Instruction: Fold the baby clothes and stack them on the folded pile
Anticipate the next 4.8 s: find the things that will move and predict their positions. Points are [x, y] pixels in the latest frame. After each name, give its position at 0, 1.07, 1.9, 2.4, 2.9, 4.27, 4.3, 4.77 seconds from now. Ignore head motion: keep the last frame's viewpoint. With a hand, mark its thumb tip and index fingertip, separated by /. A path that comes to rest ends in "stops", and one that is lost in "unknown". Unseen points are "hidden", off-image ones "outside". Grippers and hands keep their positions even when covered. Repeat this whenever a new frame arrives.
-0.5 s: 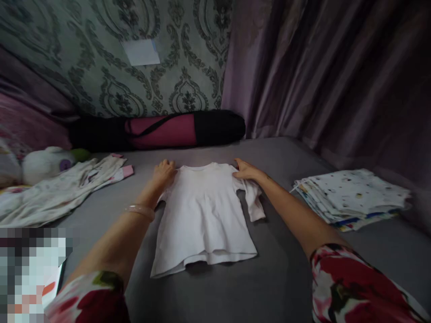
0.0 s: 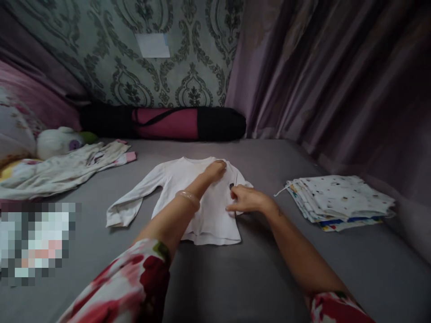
white long-sleeved baby shirt: [201, 199] [196, 194] [194, 193] [194, 194] [197, 196] stops
left hand: [225, 169]/[227, 170] [231, 173]/[232, 165] [230, 177]/[231, 165] [232, 174]/[231, 165] [231, 172]/[228, 166] [96, 194]/[104, 184] [96, 194]/[104, 184] [99, 194]/[92, 194]
right hand: [228, 209]/[232, 199] [273, 174]/[273, 172] [227, 168]/[227, 163] [242, 173]/[245, 167] [259, 180]/[262, 175] [183, 166]/[183, 156] [180, 166]/[181, 156] [175, 166]/[175, 160]

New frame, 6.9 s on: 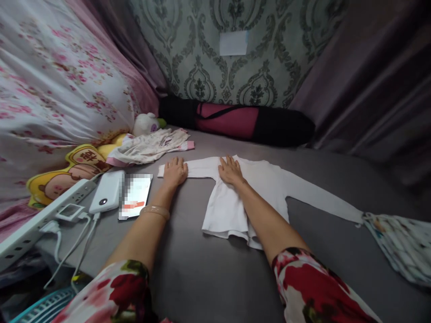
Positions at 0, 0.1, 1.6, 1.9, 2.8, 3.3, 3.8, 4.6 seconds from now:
white long-sleeved baby shirt: [248, 197] [246, 197] [258, 212] [257, 210] [255, 207] [256, 211] [258, 211] [253, 206]
left hand: [185, 164]/[183, 158] [186, 163]/[183, 157] [215, 230]/[215, 211] [211, 227]/[215, 209] [213, 220]/[215, 212] [198, 222]/[207, 216] [198, 225]/[204, 223] [250, 244]/[248, 245]
right hand: [220, 166]/[221, 158] [222, 164]/[223, 157] [293, 256]/[287, 240] [292, 253]/[286, 234] [288, 247]/[285, 233] [301, 260]/[289, 245] [309, 267]/[302, 268] [253, 186]/[253, 176]

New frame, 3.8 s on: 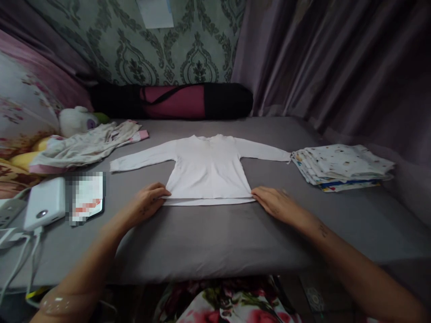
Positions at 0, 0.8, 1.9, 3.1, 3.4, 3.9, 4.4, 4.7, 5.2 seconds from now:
left hand: [164, 200]/[172, 197] [211, 197]/[211, 199] [166, 170]/[168, 171] [160, 159]/[167, 156] [157, 158]/[164, 154] [164, 159]/[166, 155] [246, 189]/[239, 183] [246, 195]/[247, 181] [264, 218]/[257, 193]
right hand: [256, 198]/[253, 201] [211, 155]/[211, 148] [214, 192]/[210, 198] [173, 182]/[174, 167] [162, 206]/[165, 187] [222, 166]/[213, 167] [246, 154]/[239, 154] [248, 153]/[241, 155] [214, 167]/[213, 156]

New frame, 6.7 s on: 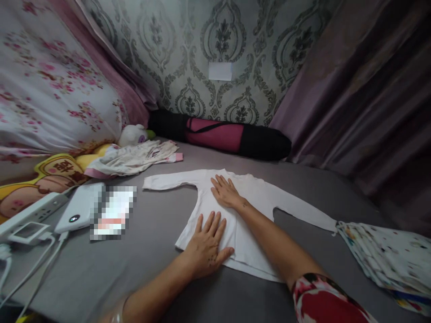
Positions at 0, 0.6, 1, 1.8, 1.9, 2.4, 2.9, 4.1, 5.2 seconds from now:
left hand: [232, 250]/[226, 221] [231, 259]/[225, 226] [214, 275]/[215, 249] [190, 236]/[180, 241] [188, 239]/[179, 242] [180, 237]/[178, 234] [208, 232]/[208, 223] [254, 200]/[252, 201] [273, 208]/[268, 188]
right hand: [212, 188]/[212, 179] [208, 180]/[210, 173] [201, 193]/[206, 183] [198, 198]/[198, 186] [197, 198]/[198, 186] [187, 221]/[195, 204] [271, 208]/[263, 204] [318, 213]/[311, 209] [328, 187]/[327, 189]

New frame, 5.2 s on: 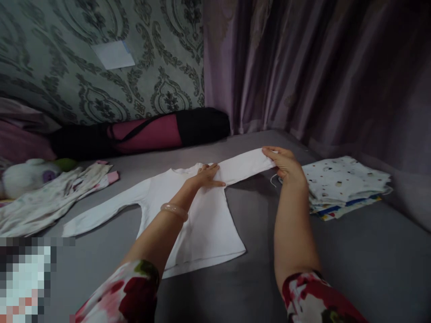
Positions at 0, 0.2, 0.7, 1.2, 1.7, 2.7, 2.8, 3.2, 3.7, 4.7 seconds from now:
left hand: [225, 186]/[220, 168] [226, 187]/[223, 169] [212, 170]/[208, 165] [177, 171]/[182, 175] [180, 175]/[181, 177] [167, 182]/[167, 177] [166, 182]/[167, 177] [164, 183]/[166, 178] [162, 186]/[167, 181] [87, 214]/[84, 212]
right hand: [259, 148]/[260, 149] [252, 145]/[253, 146] [238, 150]/[239, 146] [204, 166]/[206, 158] [206, 161]/[203, 158] [208, 178]/[210, 167] [207, 178]/[211, 167] [207, 179]/[211, 168] [203, 178]/[209, 169] [153, 194]/[159, 183]

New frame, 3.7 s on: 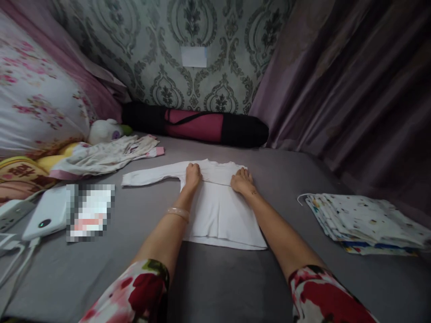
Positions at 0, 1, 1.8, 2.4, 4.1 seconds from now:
left hand: [198, 171]/[201, 168] [141, 173]/[138, 170] unknown
right hand: [234, 176]/[240, 170] [192, 175]/[196, 168] [179, 171]/[188, 164] [178, 174]/[187, 162] [232, 173]/[233, 165]

